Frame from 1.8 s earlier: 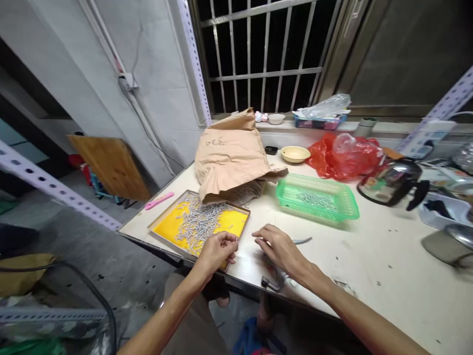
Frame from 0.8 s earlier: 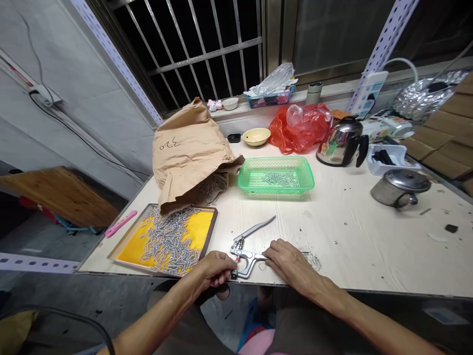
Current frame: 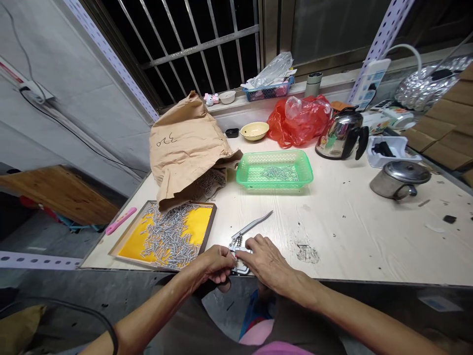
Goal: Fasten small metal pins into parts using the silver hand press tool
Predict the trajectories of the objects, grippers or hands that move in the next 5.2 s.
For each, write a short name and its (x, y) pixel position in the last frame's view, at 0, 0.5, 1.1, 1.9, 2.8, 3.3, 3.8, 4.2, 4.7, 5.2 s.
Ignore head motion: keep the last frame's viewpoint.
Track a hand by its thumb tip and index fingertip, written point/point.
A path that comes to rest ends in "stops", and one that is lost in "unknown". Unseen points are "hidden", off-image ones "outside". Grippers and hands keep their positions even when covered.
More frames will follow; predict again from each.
silver hand press tool: (241, 249) (248, 253) (248, 252) (246, 254) (247, 253) (247, 253) (248, 257) (252, 262) (245, 255) (249, 259)
left hand: (242, 265)/(233, 266) (244, 266)/(234, 267) (244, 263)/(234, 265) (243, 265)/(232, 271) (233, 268)/(230, 268) (236, 267)/(231, 268) (241, 267)/(235, 270) (240, 273)/(235, 275) (242, 265)/(233, 271) (129, 244)/(127, 240)
right hand: (246, 262)/(239, 255) (265, 263)/(256, 220) (265, 260)/(258, 225) (264, 256)/(258, 228) (263, 256)/(263, 259) (267, 260)/(258, 223) (269, 256)/(260, 234) (270, 258)/(260, 232) (269, 258)/(260, 235) (268, 258)/(258, 236)

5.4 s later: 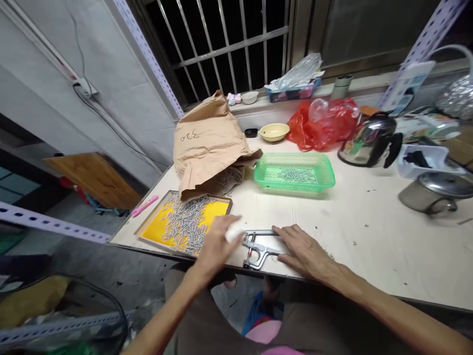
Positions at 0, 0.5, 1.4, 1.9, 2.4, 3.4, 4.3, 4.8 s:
silver hand press tool: (262, 249) (277, 244) (259, 239) (257, 242) (258, 248) (255, 242) stops
left hand: (239, 232)/(237, 216) (277, 253)/(278, 233) (286, 258)/(290, 245) (289, 262)/(296, 251) (294, 269)/(296, 261) (201, 228)/(205, 230) (193, 227)/(192, 227) (186, 227)/(187, 231)
right hand: (282, 252)/(273, 229) (287, 253)/(281, 233) (286, 230)/(283, 226) (255, 239)/(254, 241) (241, 237)/(239, 241) (226, 217)/(220, 220) (189, 221)/(193, 225) (205, 223)/(202, 218)

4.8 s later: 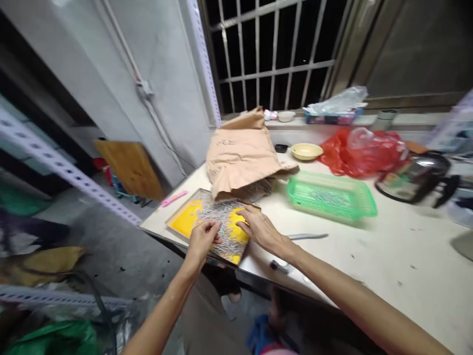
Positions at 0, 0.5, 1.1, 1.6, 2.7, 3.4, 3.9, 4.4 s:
silver hand press tool: (288, 258) (292, 255) (295, 256) (292, 255) (308, 259) (310, 257) (292, 253) (288, 261)
left hand: (226, 225)/(223, 229) (284, 250)/(278, 257) (291, 258)/(277, 261) (296, 265)/(279, 269) (313, 271)/(314, 255) (321, 262)/(311, 259) (316, 277)/(326, 268) (315, 284)/(325, 276)
right hand: (242, 225)/(239, 220) (314, 271)/(308, 265) (318, 264)/(316, 268) (319, 275)/(314, 235) (322, 272)/(317, 255) (315, 258)/(320, 262) (325, 246)/(323, 246) (281, 255)/(283, 258)

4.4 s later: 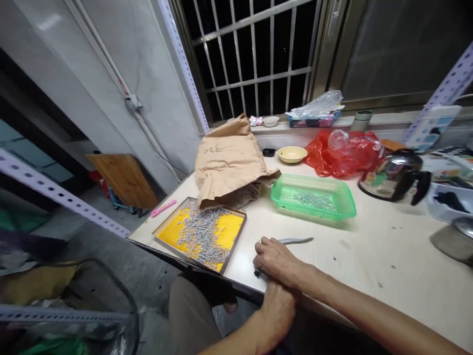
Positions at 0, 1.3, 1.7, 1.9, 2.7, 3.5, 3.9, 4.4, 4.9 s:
silver hand press tool: (271, 264) (273, 260) (274, 259) (279, 261) (282, 263) (282, 261) (293, 262) (297, 263) (296, 256)
left hand: (296, 287)/(306, 278) (223, 227)/(223, 233) (247, 238)/(246, 242) (268, 255)/(261, 263) (275, 267)/(263, 273) (272, 266)/(263, 274) (288, 271)/(291, 257) (296, 273)/(298, 253) (296, 258)/(293, 258)
right hand: (261, 259)/(264, 263) (295, 241)/(288, 234) (291, 269)/(290, 274) (296, 269)/(295, 275) (299, 270)/(296, 272) (302, 277)/(299, 247) (302, 273)/(300, 255) (305, 276)/(301, 254) (298, 258)/(303, 262)

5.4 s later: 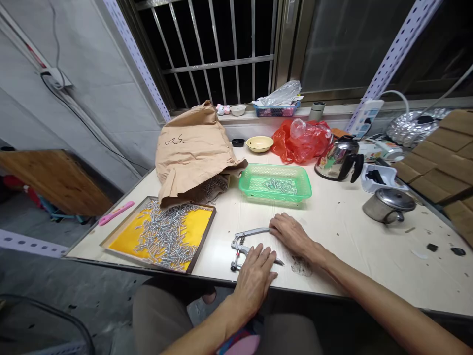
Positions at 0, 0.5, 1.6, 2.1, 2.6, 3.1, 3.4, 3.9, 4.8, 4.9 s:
silver hand press tool: (248, 249) (244, 259) (247, 257) (250, 254) (250, 254) (250, 253) (250, 252) (250, 252) (251, 251) (257, 249)
left hand: (273, 276)/(278, 257) (289, 307)/(281, 270) (181, 231)/(183, 237) (196, 231)/(197, 236) (222, 242)/(219, 247) (238, 254)/(234, 260) (240, 254)/(235, 262) (240, 257)/(232, 265) (245, 257)/(243, 251) (254, 259)/(256, 243)
right hand: (272, 228)/(273, 229) (235, 262)/(239, 264) (262, 260)/(257, 264) (267, 259)/(263, 261) (269, 259)/(264, 260) (269, 261)/(265, 260) (270, 261)/(265, 261) (270, 261)/(264, 258) (270, 257)/(266, 243) (269, 258)/(265, 243)

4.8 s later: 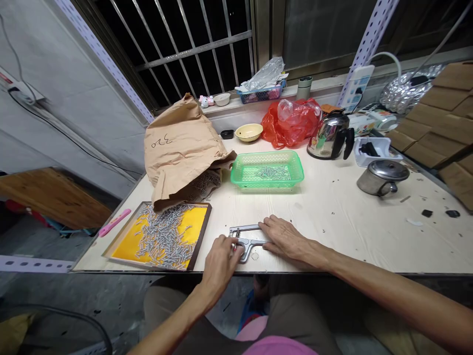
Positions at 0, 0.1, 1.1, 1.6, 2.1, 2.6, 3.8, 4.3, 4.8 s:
silver hand press tool: (248, 242) (253, 239) (257, 233) (244, 242) (242, 244) (247, 239) (251, 244) (238, 245) (238, 245)
left hand: (242, 248)/(240, 242) (251, 249)/(252, 234) (260, 240)/(260, 230) (272, 258)/(276, 244) (235, 278)/(241, 272) (222, 246)/(227, 248) (204, 209)/(208, 211) (182, 228)/(184, 236) (185, 232)/(188, 236)
right hand: (267, 245)/(262, 232) (266, 246)/(261, 232) (263, 238)/(264, 224) (253, 219)/(255, 219) (242, 251)/(237, 252) (259, 242)/(262, 243) (263, 246)/(263, 249) (252, 244)/(250, 247) (248, 244)/(246, 244)

